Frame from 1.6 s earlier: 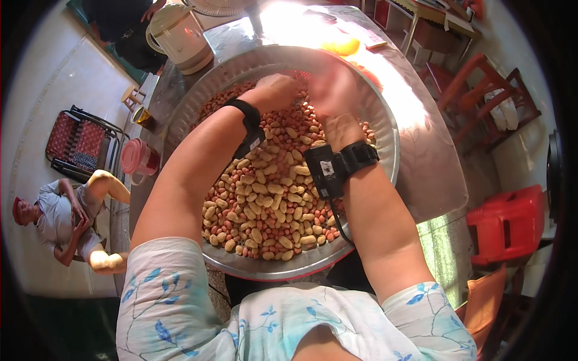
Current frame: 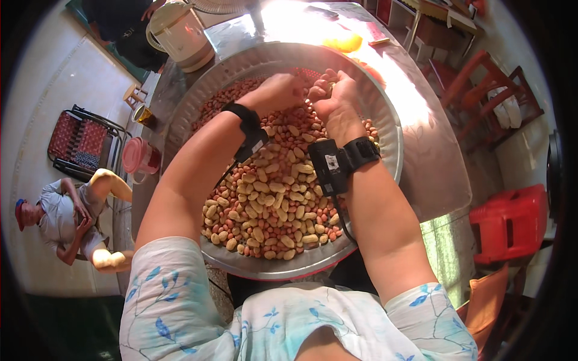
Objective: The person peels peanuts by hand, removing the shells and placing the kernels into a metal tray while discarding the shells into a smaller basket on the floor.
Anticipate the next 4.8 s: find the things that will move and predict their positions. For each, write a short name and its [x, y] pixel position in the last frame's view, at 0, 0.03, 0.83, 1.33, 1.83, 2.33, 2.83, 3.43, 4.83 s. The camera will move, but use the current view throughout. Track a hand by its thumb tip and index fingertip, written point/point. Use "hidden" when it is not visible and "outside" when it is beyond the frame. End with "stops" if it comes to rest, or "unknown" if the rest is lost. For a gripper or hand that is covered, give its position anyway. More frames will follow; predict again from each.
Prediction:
handful of peanut pods and shells: [331, 88] [331, 87] [320, 84] [317, 86] [318, 87] [317, 85] [309, 95] [321, 86] [256, 131]
left hand: [297, 94]/[295, 90] [298, 102]/[296, 98] [256, 104]/[260, 97] [214, 123]/[216, 119] [272, 106]/[282, 102] [247, 109]/[245, 107] [271, 88]/[268, 87] [265, 107]/[267, 104] [241, 111]/[246, 106]
right hand: [335, 71]/[325, 71] [338, 70]/[328, 71] [323, 61]/[316, 67] [317, 62]/[310, 68] [319, 61]/[312, 68] [319, 61]/[312, 66] [313, 71]/[303, 76] [325, 60]/[318, 70] [247, 108]/[249, 116]

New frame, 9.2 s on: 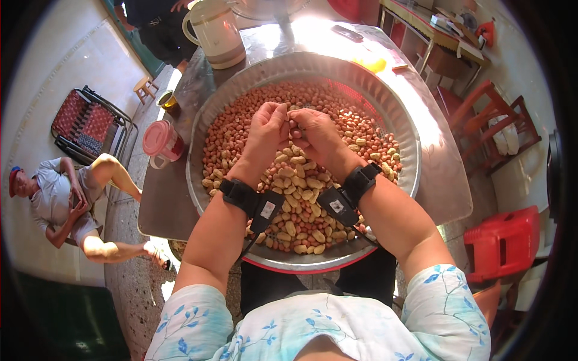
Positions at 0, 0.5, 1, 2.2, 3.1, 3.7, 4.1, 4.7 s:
left hand: [284, 103]/[286, 109] [287, 103]/[287, 107] [288, 105]/[285, 101] [273, 105]/[274, 101] [282, 106]/[285, 103] [300, 109]/[306, 103] [296, 109]/[302, 102] [257, 92]/[265, 90]
right hand: [293, 112]/[295, 116] [295, 108]/[293, 116] [296, 105]/[290, 109] [295, 109]/[287, 112] [289, 105]/[285, 110] [304, 104]/[303, 112] [305, 104]/[303, 113] [303, 93]/[305, 104]

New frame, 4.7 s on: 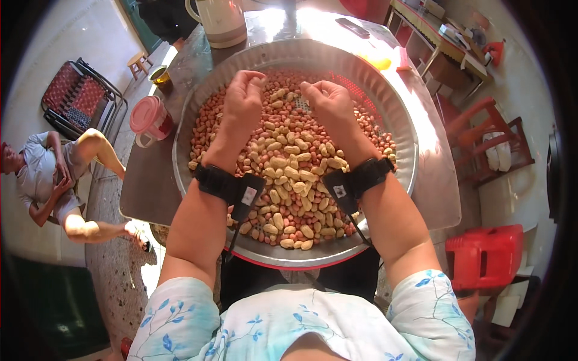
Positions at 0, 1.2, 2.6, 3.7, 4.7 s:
handful of peanut pods and shells: hidden [300, 116] [298, 117] [335, 99] [303, 120]
left hand: [258, 76]/[266, 74] [282, 92]/[283, 89] [269, 87]/[278, 86] [289, 104]/[293, 93] [289, 106]/[286, 95]
right hand: [306, 82]/[307, 94] [292, 93]/[288, 96] [294, 98]/[289, 100] [341, 76]/[335, 79] [290, 97]/[286, 100]

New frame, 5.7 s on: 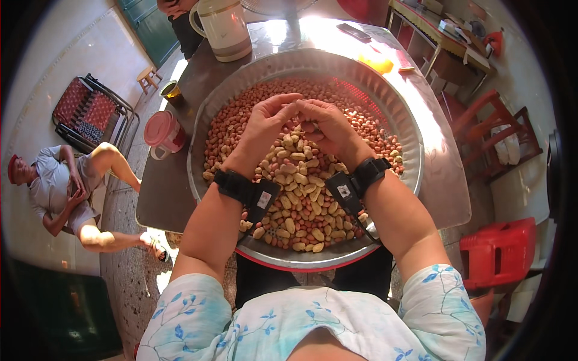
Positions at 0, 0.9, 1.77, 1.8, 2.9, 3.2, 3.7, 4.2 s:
handful of peanut pods and shells: [311, 125] [300, 124] hidden hidden [303, 131] [322, 108] [321, 117] [307, 119]
left hand: [296, 104]/[301, 96] [285, 97]/[295, 94] [272, 108]/[268, 109] [271, 112]/[264, 112] [291, 104]/[288, 101] [280, 124]/[281, 117] [277, 122]/[276, 118] [291, 101]/[292, 101]
right hand: [301, 102]/[299, 106] [296, 100]/[292, 104] [304, 99]/[304, 103] [303, 100]/[304, 105] [296, 99]/[291, 113] [322, 82]/[316, 90] [312, 93]/[309, 99] [303, 96]/[299, 103]

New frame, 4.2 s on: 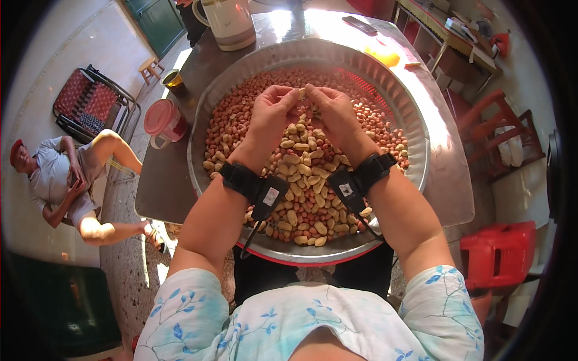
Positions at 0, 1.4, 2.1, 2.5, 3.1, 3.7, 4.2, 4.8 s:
handful of peanut pods and shells: [312, 109] [324, 105] [311, 112] hidden hidden hidden hidden hidden
small round basket of shells: [172, 231] [172, 231] [172, 231] [172, 231] [172, 231] [172, 231] [172, 231] [188, 225]
left hand: [296, 90]/[297, 90] [281, 91]/[291, 92] [289, 98]/[311, 98] [271, 97]/[301, 87] unknown
right hand: [309, 85]/[304, 92] [326, 83]/[320, 85] [307, 104]/[306, 96] [272, 102]/[268, 86] [142, 204]/[134, 194] [162, 269]/[157, 256] [200, 231]/[209, 224] [192, 262]/[189, 251]

